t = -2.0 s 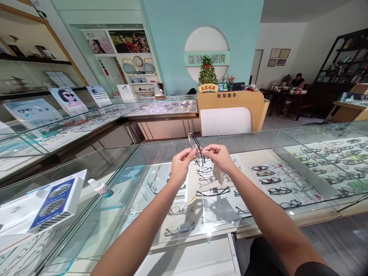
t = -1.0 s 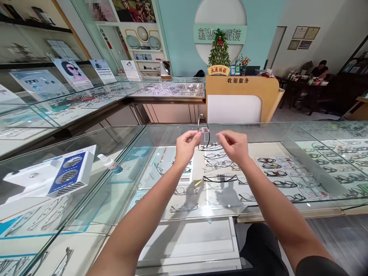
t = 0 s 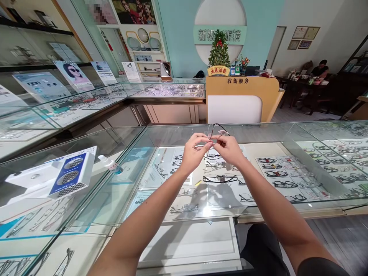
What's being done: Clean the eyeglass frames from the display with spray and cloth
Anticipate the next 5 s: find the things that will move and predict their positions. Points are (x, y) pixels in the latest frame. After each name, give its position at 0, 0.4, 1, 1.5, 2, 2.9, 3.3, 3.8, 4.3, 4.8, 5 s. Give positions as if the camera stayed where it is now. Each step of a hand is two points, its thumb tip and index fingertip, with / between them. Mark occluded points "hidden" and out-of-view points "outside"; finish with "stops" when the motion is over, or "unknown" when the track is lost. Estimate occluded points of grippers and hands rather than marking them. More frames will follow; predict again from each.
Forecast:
black half-rim eyeglasses: (212, 138) (208, 137) (220, 137) (223, 134) (219, 135) (205, 144) (205, 144) (215, 135) (215, 135) (216, 134) (216, 132)
small spray bottle: (110, 164) (110, 164) (110, 164) (125, 151) (192, 140) (193, 146) (193, 145) (201, 149) (173, 135) (173, 139) (172, 140)
cream cleaning cloth: (228, 165) (226, 165) (228, 162) (231, 160) (232, 163) (223, 170) (221, 170) (223, 165) (224, 164) stops
left hand: (214, 143)/(213, 143) (211, 141)/(202, 141) (134, 151)/(116, 149) (140, 149)/(132, 153) (184, 121)/(195, 142) (194, 131)/(196, 151) (194, 131)/(196, 151) (206, 140)/(202, 159) (179, 138)/(177, 137) (180, 142)/(173, 137) (181, 134)/(168, 125)
right hand: (215, 144)/(209, 141) (207, 146)/(202, 146) (219, 135)/(217, 136) (222, 133)/(219, 134) (217, 136)/(215, 139) (203, 147)/(206, 152) (204, 146)/(206, 151) (213, 135)/(212, 139) (216, 134)/(212, 137) (217, 133)/(214, 136) (219, 131)/(216, 135)

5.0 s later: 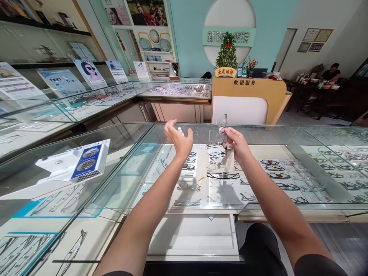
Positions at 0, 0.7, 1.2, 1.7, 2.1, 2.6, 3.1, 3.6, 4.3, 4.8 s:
black half-rim eyeglasses: (222, 130) (226, 127) (227, 126) (225, 127) (222, 128) (221, 132) (218, 134) (213, 137) stops
cream cleaning cloth: (230, 159) (224, 148) (220, 143) (217, 141) (210, 136) (205, 136) (202, 137) (199, 134) (196, 133) (206, 135)
left hand: (189, 131)/(177, 122) (226, 146)/(223, 146) (219, 138)/(219, 137) (219, 142)/(219, 142) (206, 131)/(208, 132) (202, 128)/(204, 126) (206, 131)/(199, 125) (199, 125)/(193, 121) (200, 131)/(191, 123) (205, 139)/(201, 125)
right hand: (225, 129)/(222, 132) (229, 126)/(225, 129) (229, 126)/(225, 129) (228, 126)/(224, 129) (229, 128)/(226, 130) (222, 132)/(221, 136) (218, 135)/(217, 139) (213, 139)/(213, 144) (209, 140)/(209, 146) (211, 138)/(211, 144)

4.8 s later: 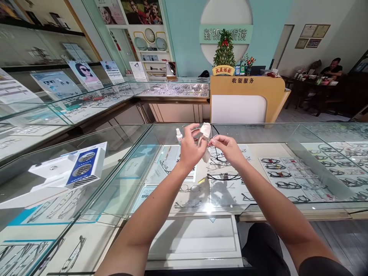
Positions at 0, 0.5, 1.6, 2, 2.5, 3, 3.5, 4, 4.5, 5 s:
black half-rim eyeglasses: (210, 141) (211, 139) (208, 139) (211, 139) (210, 139) (210, 143) (215, 116) (217, 107) (214, 107) (212, 106)
cream cleaning cloth: (205, 136) (209, 136) (206, 135) (205, 131) (207, 133) (209, 136) (206, 109) (207, 104) (204, 104) (203, 104)
left hand: (204, 140)/(199, 126) (200, 139)/(211, 130) (207, 132)/(207, 136) (198, 123)/(209, 129) (207, 130)/(199, 132) (211, 136)/(210, 136) (212, 106)/(207, 108) (210, 104)/(210, 104) (208, 103)/(208, 103) (205, 102)/(206, 101)
right hand: (210, 140)/(210, 145) (211, 139)/(210, 144) (207, 144)/(210, 150) (210, 142)/(210, 147) (211, 141)/(211, 147) (211, 143)/(211, 149) (214, 116)/(211, 125) (215, 106)/(215, 116) (213, 107)/(213, 116) (212, 103)/(213, 114)

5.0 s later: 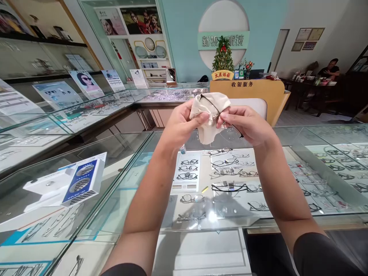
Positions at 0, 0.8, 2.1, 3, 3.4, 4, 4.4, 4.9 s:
black half-rim eyeglasses: (219, 117) (214, 119) (226, 99) (221, 97) (219, 98) (233, 93) (240, 90) (230, 92)
cream cleaning cloth: (209, 116) (205, 112) (218, 129) (219, 127) (219, 129) (221, 125) (227, 123) (222, 128)
left hand: (212, 115)/(211, 111) (210, 101)/(209, 102) (216, 109)/(218, 123) (230, 123)/(226, 121) (221, 111)/(224, 117) (221, 113)/(219, 107) (222, 120)/(226, 121) (229, 114)/(227, 122)
right hand: (219, 115)/(220, 126) (211, 116)/(211, 127) (228, 93)/(223, 102) (225, 96)/(220, 106) (215, 111)/(219, 106) (226, 107)/(230, 100) (231, 104)/(236, 98) (222, 108)/(228, 103)

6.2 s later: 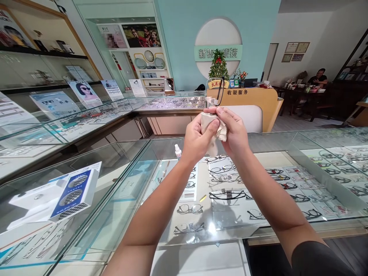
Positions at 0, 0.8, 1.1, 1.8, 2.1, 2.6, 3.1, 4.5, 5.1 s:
black half-rim eyeglasses: (214, 104) (218, 103) (232, 97) (210, 116) (212, 115) (211, 116) (198, 102) (202, 102) (205, 105)
cream cleaning cloth: (213, 130) (210, 131) (191, 127) (195, 129) (195, 129) (193, 131) (173, 124) (178, 126) (181, 124)
left hand: (220, 119)/(217, 120) (204, 111)/(211, 120) (182, 102)/(186, 110) (219, 133)/(203, 103) (217, 132)/(200, 100) (218, 131)/(196, 105) (196, 112)/(164, 98) (194, 115)/(169, 99) (202, 115)/(180, 102)
right hand: (216, 107)/(210, 112) (217, 106)/(211, 111) (235, 98)/(229, 105) (220, 118)/(220, 130) (224, 119)/(224, 132) (226, 114)/(226, 126) (214, 117)/(230, 89) (216, 113)/(231, 91) (216, 112)/(230, 99)

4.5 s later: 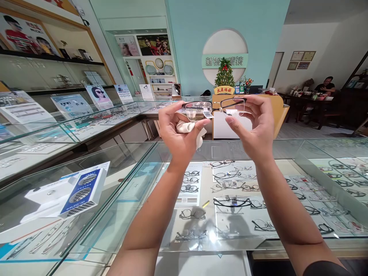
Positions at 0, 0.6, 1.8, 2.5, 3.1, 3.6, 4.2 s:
left hand: (206, 120)/(183, 105) (212, 120)/(191, 108) (211, 120)/(190, 105) (211, 120)/(190, 102) (212, 122)/(187, 102) (216, 123)/(189, 103) (211, 120)/(188, 102)
right hand: (227, 119)/(242, 98) (226, 118)/(240, 106) (225, 117)/(238, 104) (225, 118)/(240, 96) (223, 119)/(236, 102) (223, 120)/(236, 104) (223, 120)/(238, 102)

